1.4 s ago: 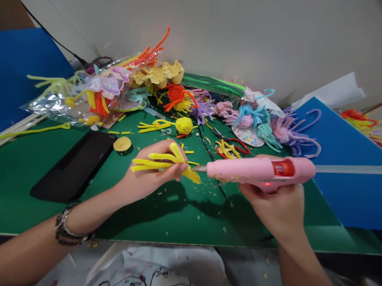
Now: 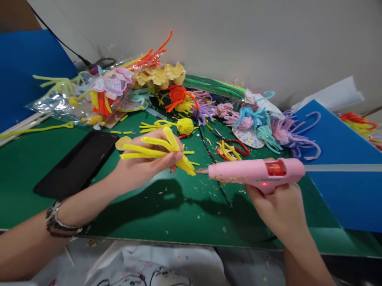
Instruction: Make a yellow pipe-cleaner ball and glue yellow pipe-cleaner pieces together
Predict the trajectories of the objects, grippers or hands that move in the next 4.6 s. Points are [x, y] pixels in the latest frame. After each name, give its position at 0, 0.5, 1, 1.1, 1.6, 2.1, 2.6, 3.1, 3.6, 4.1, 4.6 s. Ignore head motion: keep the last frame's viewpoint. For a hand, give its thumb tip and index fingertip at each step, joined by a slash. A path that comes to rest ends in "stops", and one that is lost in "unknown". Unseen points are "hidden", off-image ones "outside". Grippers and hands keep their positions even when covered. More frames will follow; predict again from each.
pink hot glue gun: [261, 172] [276, 173] stops
fan-shaped yellow pipe-cleaner bundle: [167, 153] [152, 141] [154, 145] [158, 150] [159, 157] [167, 164] [169, 169] [171, 169] [173, 169] [175, 169] [177, 168]
short yellow pipe-cleaner piece: [188, 153] [188, 153] [188, 153] [188, 153] [187, 157] [185, 162] [178, 167] [177, 167] [178, 167] [179, 168] [181, 168]
left hand: [183, 153]/[179, 153] [159, 138]/[158, 139] [165, 144]/[162, 143] [169, 148]/[167, 147] [171, 152]/[168, 154] [177, 161]/[174, 163] [178, 166]/[181, 166] [179, 167]/[180, 165] [181, 169]/[179, 168] [183, 171]/[180, 168] [184, 168]/[180, 172]
right hand: [248, 177]/[247, 176] [267, 179]/[272, 175] [257, 185]/[260, 184] [227, 167]/[224, 167] [174, 154]/[174, 155] [191, 149]/[190, 155] [178, 160]/[181, 164] [176, 161]/[187, 164] stops

